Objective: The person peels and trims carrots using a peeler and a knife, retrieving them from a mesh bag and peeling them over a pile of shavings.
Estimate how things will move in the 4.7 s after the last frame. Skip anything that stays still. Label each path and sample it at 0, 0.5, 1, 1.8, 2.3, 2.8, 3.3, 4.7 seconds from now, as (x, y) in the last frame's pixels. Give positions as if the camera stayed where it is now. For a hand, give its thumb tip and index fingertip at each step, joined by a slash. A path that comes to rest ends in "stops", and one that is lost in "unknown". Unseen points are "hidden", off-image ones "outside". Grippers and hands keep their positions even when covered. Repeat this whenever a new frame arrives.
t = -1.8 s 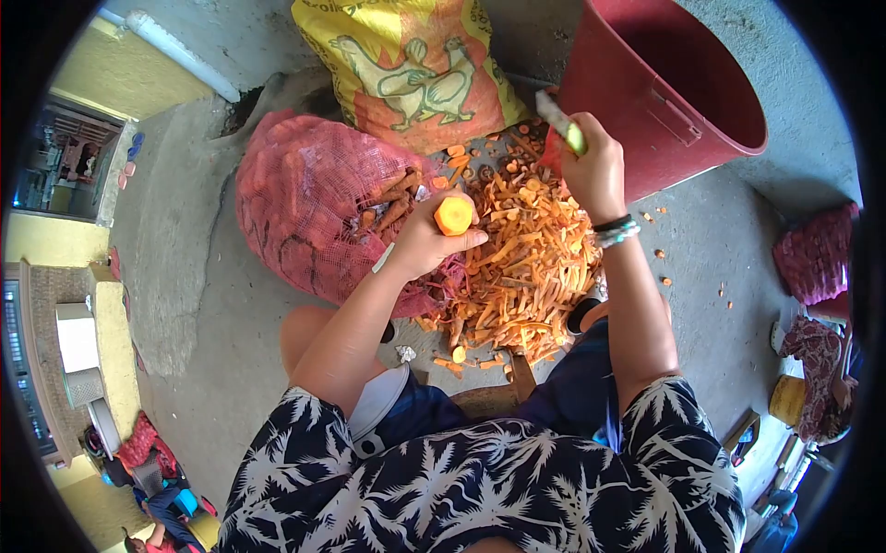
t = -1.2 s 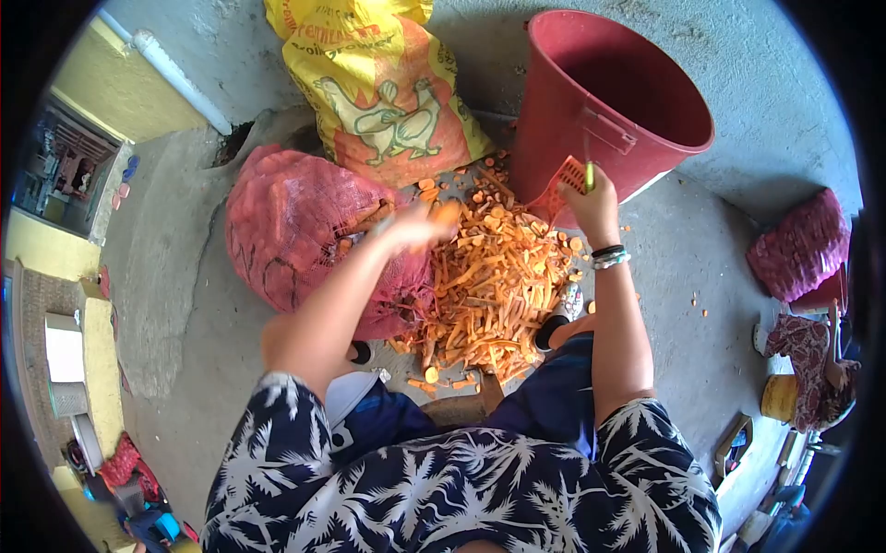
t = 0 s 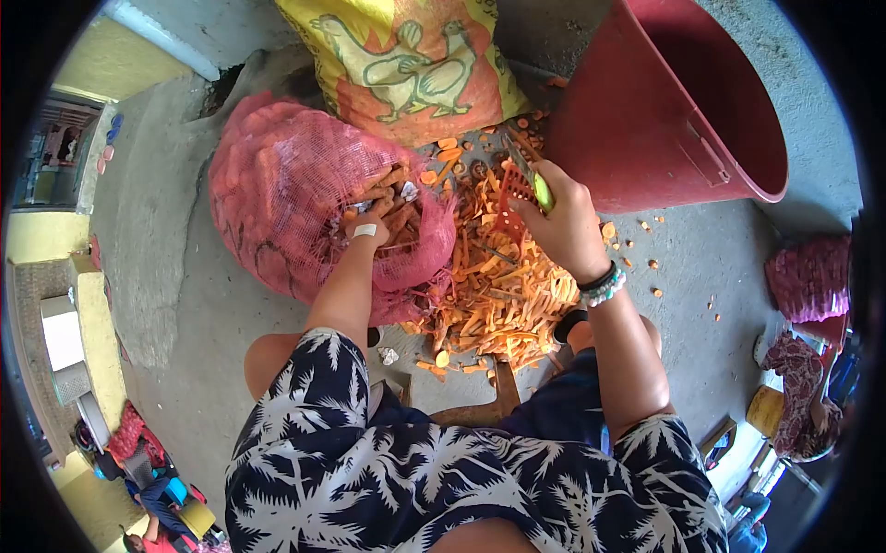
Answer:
tapered carrot: hidden hidden (428, 216) (474, 291) (447, 269) (435, 252) (419, 221) (466, 277)
green-handled knife: (534, 181) (549, 175) (517, 225) (510, 294) (511, 255) (515, 300) (527, 272) (596, 188)
orange plastic peeler: (512, 200) (530, 196) (522, 263) (512, 326) (496, 323) (481, 320) (480, 282) (544, 182)
left hand: (380, 226)/(373, 227) (392, 212)/(375, 203) (442, 196)/(444, 176) (508, 315)/(479, 290) (467, 287)/(444, 248) (417, 263)/(402, 240) (386, 240)/(401, 223) (445, 253)/(475, 254)
right hand: (520, 202)/(533, 178) (535, 193)/(548, 177) (527, 254)/(526, 226) (514, 315)/(514, 300) (521, 277)/(526, 265) (478, 323)/(476, 291) (494, 267)/(496, 274) (558, 175)/(564, 163)

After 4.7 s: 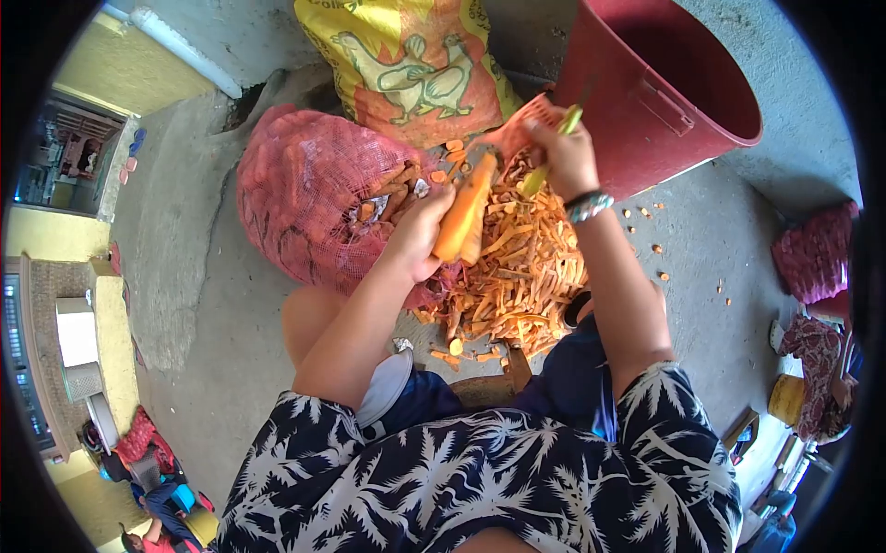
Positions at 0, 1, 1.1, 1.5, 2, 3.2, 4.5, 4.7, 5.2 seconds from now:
tapered carrot: (464, 207) (429, 187) (430, 189) (439, 196) (431, 191) (450, 217) (457, 202) (452, 207) (460, 216)
green-handled knife: (563, 130) (548, 188) (542, 189) (527, 169) (540, 189) (588, 125) (537, 154) (572, 125) (592, 128)
orange plastic peeler: (521, 130) (493, 181) (488, 188) (476, 179) (483, 188) (547, 116) (486, 173) (527, 120) (550, 115)
left hand: (445, 185)/(471, 190) (414, 177)/(431, 168) (417, 183)/(435, 175) (415, 188)/(430, 177) (421, 180)/(441, 171) (431, 196)/(455, 202) (439, 184)/(456, 181) (429, 182)/(453, 192) (463, 206)/(466, 216)
right hand: (530, 121)/(536, 115) (509, 172)/(517, 165) (505, 176)/(512, 168) (487, 166)/(494, 150) (496, 178)/(507, 166) (559, 101)/(567, 100) (495, 159)/(500, 143) (537, 110)/(547, 103) (562, 106)/(576, 102)

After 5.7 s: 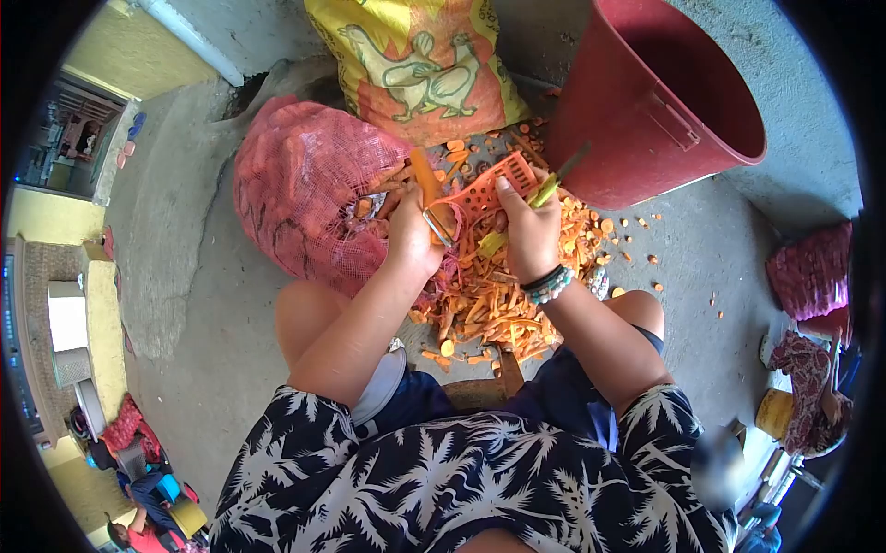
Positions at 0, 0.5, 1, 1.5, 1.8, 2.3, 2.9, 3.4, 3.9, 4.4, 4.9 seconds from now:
tapered carrot: (431, 195) (442, 200) (452, 226) (445, 214) (438, 215) (463, 195) (402, 186) (416, 196) (434, 185) (413, 211) hidden
green-handled knife: (543, 192) (587, 141) (547, 153) (551, 149) (546, 147) (577, 135) (583, 136) (533, 165) (553, 144) (638, 145) (621, 142)
orange plastic peeler: (487, 191) (538, 129) (494, 162) (501, 150) (487, 149) (528, 139) (534, 134) (473, 165) (504, 134) (601, 112) (584, 114)
left hand: (419, 181)/(442, 174) (423, 180)/(454, 188) (436, 191)/(462, 194) (427, 187)/(452, 197) (428, 182)/(450, 196) (464, 212)/(454, 185) (385, 164)/(412, 161) (399, 169)/(419, 165) (405, 164)/(425, 155) (402, 183)/(421, 177) unknown
right hand: (502, 178)/(510, 170) (555, 121)/(562, 121) (506, 148)/(513, 129) (514, 138)/(524, 127) (500, 136)/(512, 122) (547, 123)/(549, 118) (555, 118)/(558, 118) (483, 159)/(496, 147) (527, 122)/(539, 118) (620, 114)/(626, 115) unknown

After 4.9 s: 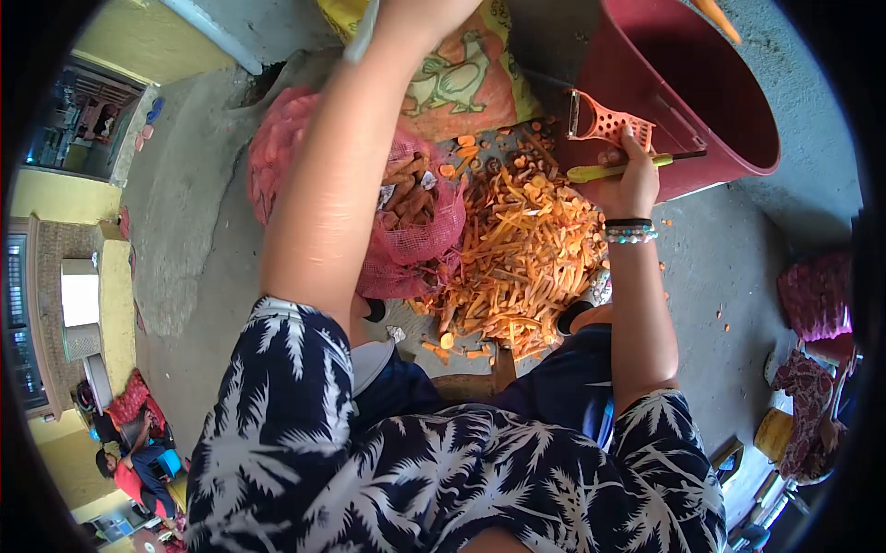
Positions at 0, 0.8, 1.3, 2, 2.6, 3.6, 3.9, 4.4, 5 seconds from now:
long carrot: hidden hidden hidden (414, 144) (397, 253) (460, 283) (452, 273) (450, 258) (444, 249)
green-handled knife: (618, 145) (591, 140) (593, 141) (588, 168) (611, 208) (611, 162) (526, 187) (587, 158) (550, 184)
orange plastic peeler: (582, 115) (557, 117) (566, 126) (547, 144) (575, 180) (573, 146) (483, 203) (549, 157) (500, 187)

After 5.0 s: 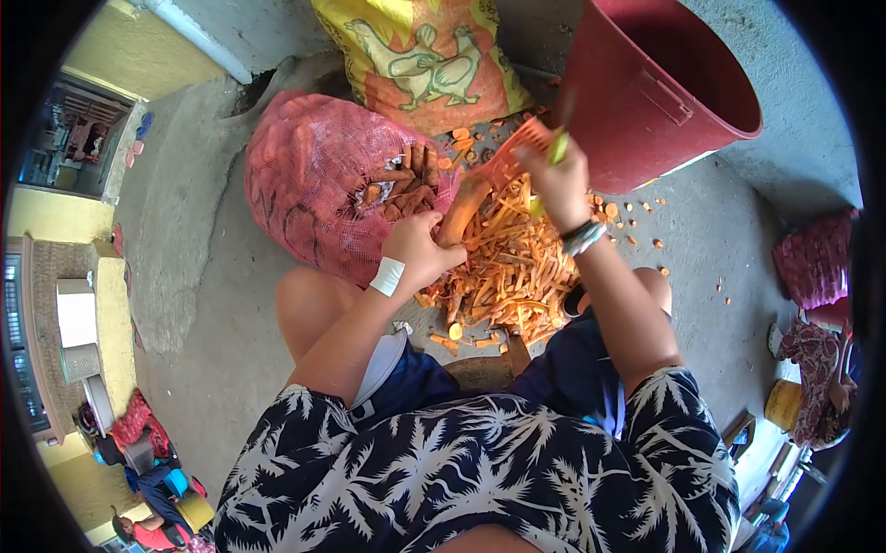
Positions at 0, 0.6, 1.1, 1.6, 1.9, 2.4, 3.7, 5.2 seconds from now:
long carrot: (460, 217) (460, 216) (461, 217) (459, 218) (455, 214) (450, 201) (449, 202) (440, 217)
green-handled knife: (556, 149) (575, 133) (562, 133) (573, 147) (587, 152) (572, 150) (576, 143) (562, 156)
orange plastic peeler: (509, 155) (542, 137) (524, 149) (536, 154) (553, 148) (523, 141) (525, 136) (520, 165)
left hand: (461, 251)/(446, 234) (446, 243)/(432, 230) (443, 242)/(440, 229) (439, 240)/(432, 230) (441, 241)/(423, 232) (441, 205)/(456, 208) (434, 209)/(455, 212) (443, 216)/(441, 206)
right hand: (526, 144)/(534, 134) (540, 136)/(553, 134) (535, 142)/(541, 140) (539, 151)/(550, 143) (552, 145)/(557, 143) (541, 136)/(546, 129) (541, 128)/(549, 119) (532, 152)/(536, 144)

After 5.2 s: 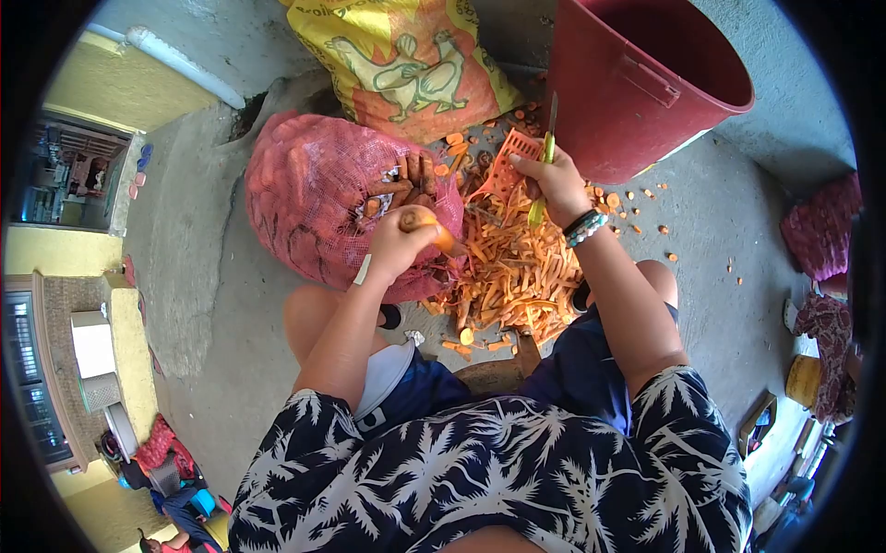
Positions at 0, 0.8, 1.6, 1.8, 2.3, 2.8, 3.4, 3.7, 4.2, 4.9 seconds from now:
long carrot: (431, 229) (460, 220) (455, 224) (452, 232) (460, 228) (451, 230) (455, 231) (451, 237) (453, 228) (445, 221)
green-handled knife: (547, 155) (596, 120) (600, 125) (519, 164) (560, 130) (597, 127) (534, 146) (518, 161) (555, 130) (586, 125)
orange plastic peeler: (505, 169) (560, 120) (563, 121) (480, 178) (532, 134) (562, 116) (495, 159) (476, 181) (529, 134) (548, 131)
left hand: (433, 229)/(431, 218) (467, 262)/(461, 241) (449, 257)/(463, 233) (464, 257)/(463, 233) (459, 264)/(451, 233) (447, 260)/(462, 244) (461, 252)/(460, 239) (460, 262)/(456, 245) (456, 258)/(446, 242) (447, 262)/(442, 233)
right hand: (515, 155)/(519, 146) (559, 119)/(570, 116) (557, 117)/(573, 115) (491, 166)/(514, 140) (523, 138)/(541, 126) (554, 116)/(572, 115) (507, 153)/(528, 133) (495, 160)/(514, 144) (518, 141)/(538, 128) (543, 125)/(552, 122)

